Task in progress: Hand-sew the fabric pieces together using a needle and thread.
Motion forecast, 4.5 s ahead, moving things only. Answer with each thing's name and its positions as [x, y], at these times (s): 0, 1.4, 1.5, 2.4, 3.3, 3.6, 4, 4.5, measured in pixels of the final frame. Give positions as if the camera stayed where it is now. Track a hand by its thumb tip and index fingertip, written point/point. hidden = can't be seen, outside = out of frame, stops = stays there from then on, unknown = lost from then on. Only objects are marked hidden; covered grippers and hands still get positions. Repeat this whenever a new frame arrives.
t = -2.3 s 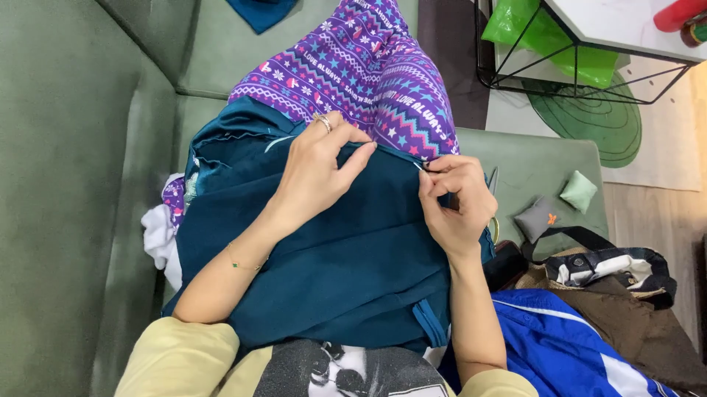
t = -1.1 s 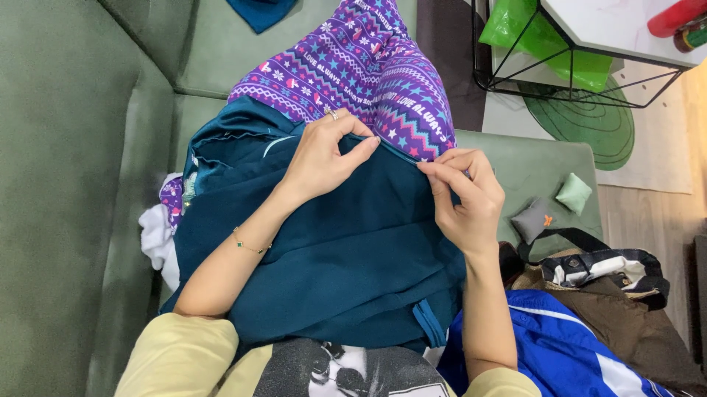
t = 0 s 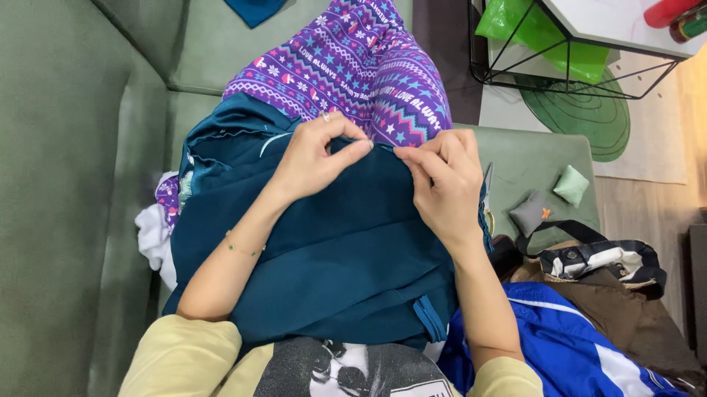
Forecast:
dark teal fabric garment: [326, 239] [330, 254] [329, 251] [330, 241] [328, 242] [328, 242] [330, 246] [338, 262]
left hand: [369, 144]/[368, 142] [379, 192]/[395, 174] [357, 174]/[379, 162] [375, 151]/[389, 145] [388, 142]/[400, 143] [404, 142]/[401, 138] [405, 149]/[400, 138] [405, 198]/[404, 201]
right hand: [410, 146]/[398, 149] [430, 189]/[450, 197] [440, 179]/[457, 188] [452, 173]/[465, 185] [458, 166]/[472, 181] [455, 170]/[472, 181] [455, 172]/[468, 183] [447, 193]/[462, 206]

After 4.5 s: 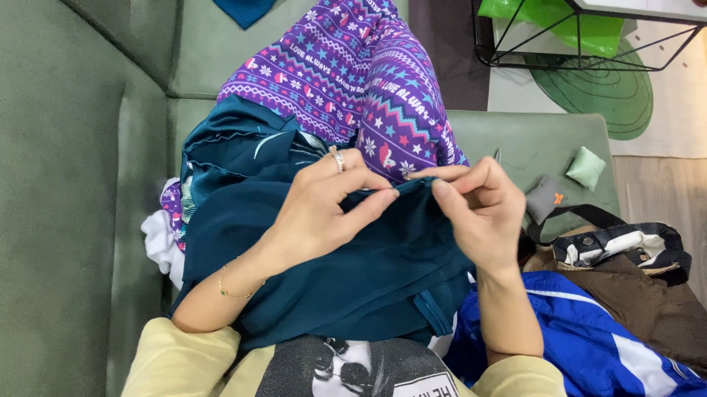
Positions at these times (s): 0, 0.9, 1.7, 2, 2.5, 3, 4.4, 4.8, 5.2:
dark teal fabric garment: [327, 258] [329, 262] [328, 263] [355, 278] [367, 276] [356, 263] [359, 274] [347, 251] [339, 242]
sewing needle with thread: hidden [405, 194] hidden hidden hidden outside hidden hidden [454, 164]
left hand: [390, 191]/[389, 193] [381, 201]/[387, 200] [387, 202]/[393, 203] [395, 213]/[403, 219] [412, 252]/[424, 209] [384, 213]/[401, 190] [360, 224]/[393, 214] [358, 158]/[367, 153] [359, 162]/[364, 163]
right hand: [437, 183]/[453, 195] [428, 193]/[442, 203] [408, 198]/[401, 199] [399, 208]/[410, 201] [498, 248]/[489, 254] outside [579, 296]/[585, 298] [498, 175]/[502, 174] [463, 159]/[470, 161]

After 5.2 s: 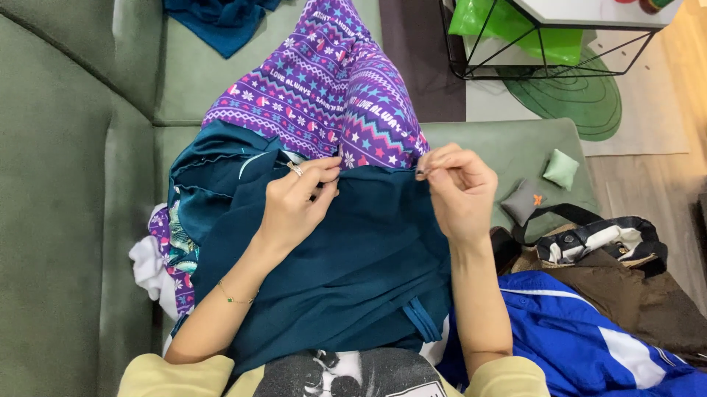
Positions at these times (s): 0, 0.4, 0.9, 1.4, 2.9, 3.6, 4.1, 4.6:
sewing needle with thread: [420, 172] [391, 194] [396, 180] [373, 169] [390, 168] hidden hidden hidden
left hand: [332, 176]/[337, 177] [317, 185]/[326, 181] [320, 180]/[340, 174] [309, 179]/[323, 169] [320, 162]/[336, 158] [357, 154]/[347, 144] [341, 158]/[339, 159] [340, 163]/[338, 165]
right hand: [428, 167]/[434, 169] [392, 191]/[395, 192] [400, 174]/[401, 173] [384, 167]/[381, 167] [401, 168]/[404, 197] [398, 160]/[396, 167] [407, 157]/[394, 158] [398, 155]/[382, 161]

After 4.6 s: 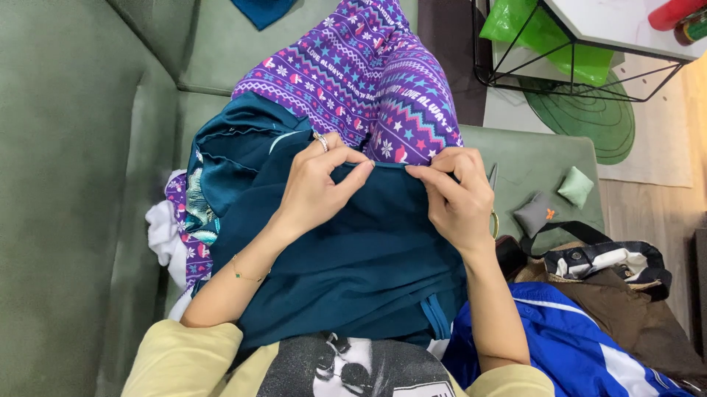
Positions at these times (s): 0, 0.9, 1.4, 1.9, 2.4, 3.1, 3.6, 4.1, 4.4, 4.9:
dark teal fabric garment: [331, 243] [334, 252] [344, 270] [345, 268] [358, 265] [342, 266] [336, 255] stops
left hand: [368, 163]/[367, 165] [393, 185]/[392, 184] [403, 213]/[411, 210] [399, 210]/[403, 207] [367, 181]/[393, 169] [389, 176]/[398, 169] [396, 191]/[396, 172] [378, 179]/[384, 171] [371, 172]/[396, 169] [386, 184]/[398, 166]
right hand: [429, 163]/[413, 167] [418, 167]/[399, 167] [423, 203]/[432, 215] [428, 209]/[442, 218] [440, 191]/[452, 197] [447, 194]/[461, 207] [451, 192]/[466, 205] [438, 192]/[452, 201] [430, 190]/[444, 198] [441, 188]/[457, 197]

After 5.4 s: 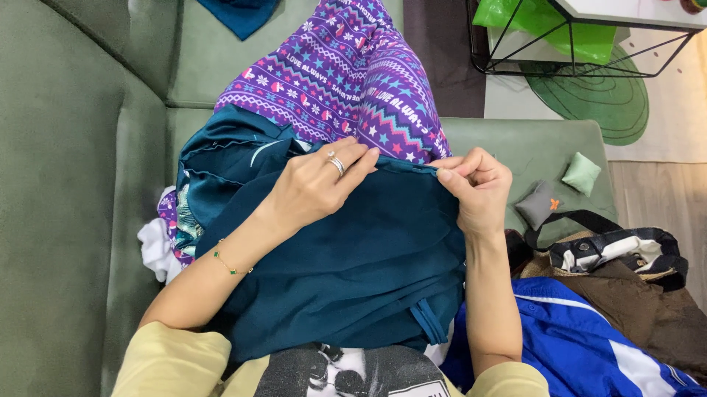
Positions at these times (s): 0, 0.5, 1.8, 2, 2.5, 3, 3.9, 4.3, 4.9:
dark teal fabric garment: [326, 243] [325, 244] [328, 245] [329, 245] [328, 245] [334, 270] [334, 249] stops
sewing needle with thread: hidden hidden hidden hidden hidden [416, 182] [414, 182] [415, 189] [371, 191]
left hand: [371, 161]/[378, 152] [354, 168]/[381, 156] [361, 153]/[377, 155] [364, 150]/[377, 155] [387, 153]/[373, 143] [405, 207]/[404, 209] [346, 168]/[350, 174] [336, 167]/[340, 173] [329, 183]/[332, 188]
right hand: [439, 169]/[456, 180] [439, 164]/[455, 177] [437, 163]/[452, 178] [438, 164]/[455, 178] [439, 169]/[454, 190] [427, 183]/[439, 208] [431, 185]/[446, 192] [423, 197]/[433, 205] [390, 184]/[385, 186]

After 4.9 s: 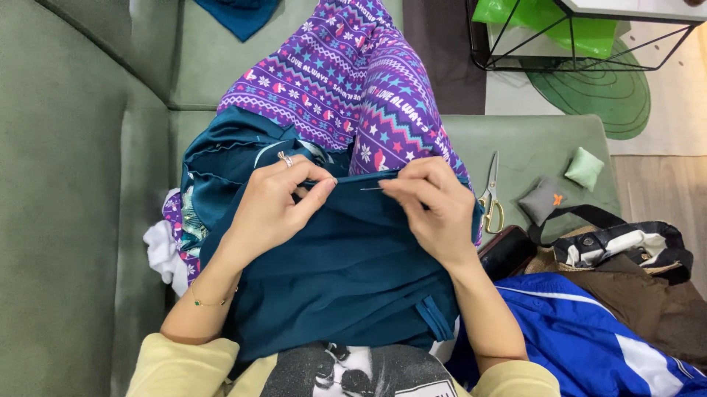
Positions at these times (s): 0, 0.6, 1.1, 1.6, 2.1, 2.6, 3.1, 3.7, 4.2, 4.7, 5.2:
dark teal fabric garment: [329, 248] [324, 244] [321, 242] [321, 244] [323, 242] [320, 239] [317, 239] stops
sewing needle with thread: [371, 189] [398, 174] [375, 165] hidden hidden hidden [415, 164] [376, 166] [353, 176] [381, 161] [404, 161]
left hand: [329, 181]/[332, 186] [331, 167]/[329, 171] [337, 159]/[338, 163] [352, 156]/[357, 154] [360, 154]/[377, 148] [343, 162]/[361, 150] [327, 163]/[348, 152] [338, 173]/[332, 157] [324, 159]/[337, 154] [322, 156]/[339, 154] [337, 143]/[354, 142]
right hand: [389, 181]/[384, 184] [406, 174]/[418, 196] [402, 160]/[385, 164] [427, 162]/[408, 161] [466, 159]/[467, 159] [426, 154]/[425, 154] [430, 154]/[426, 151] [391, 160]/[388, 161] [374, 178]/[390, 169] [389, 160]/[400, 186] [414, 162]/[408, 196]

